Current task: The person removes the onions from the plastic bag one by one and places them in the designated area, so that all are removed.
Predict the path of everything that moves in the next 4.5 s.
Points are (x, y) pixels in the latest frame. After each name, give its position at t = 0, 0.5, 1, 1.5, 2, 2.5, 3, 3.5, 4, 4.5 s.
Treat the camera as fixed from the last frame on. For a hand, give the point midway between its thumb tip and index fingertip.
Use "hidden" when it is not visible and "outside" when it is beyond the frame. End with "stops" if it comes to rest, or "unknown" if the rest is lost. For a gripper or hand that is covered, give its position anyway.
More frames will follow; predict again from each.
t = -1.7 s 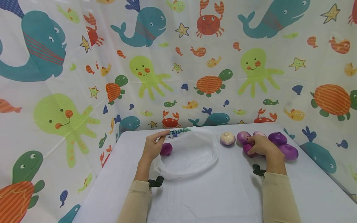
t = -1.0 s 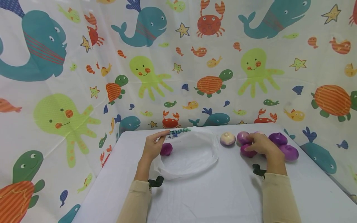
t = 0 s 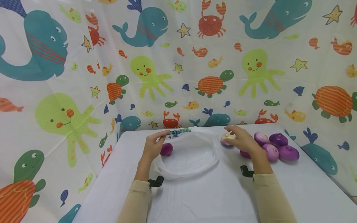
right hand: (222, 135) (211, 135) (204, 139) (196, 143) (190, 145) (182, 148) (174, 150) (171, 150) (166, 150) (163, 151)

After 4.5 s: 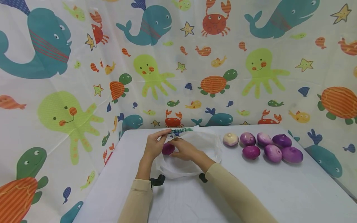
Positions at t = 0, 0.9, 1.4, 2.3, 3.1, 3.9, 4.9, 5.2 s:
magenta-red onion: (168, 148) (168, 149) (170, 151) (174, 153) (189, 146) (193, 141) (212, 131) (218, 130)
right hand: (165, 151) (162, 152) (165, 152) (169, 155) (184, 148) (188, 144) (207, 132) (214, 131)

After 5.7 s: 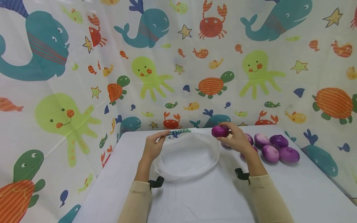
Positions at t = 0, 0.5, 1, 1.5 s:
magenta-red onion: (220, 131) (224, 135) (229, 143) (231, 150)
right hand: (216, 132) (219, 135) (223, 144) (226, 150)

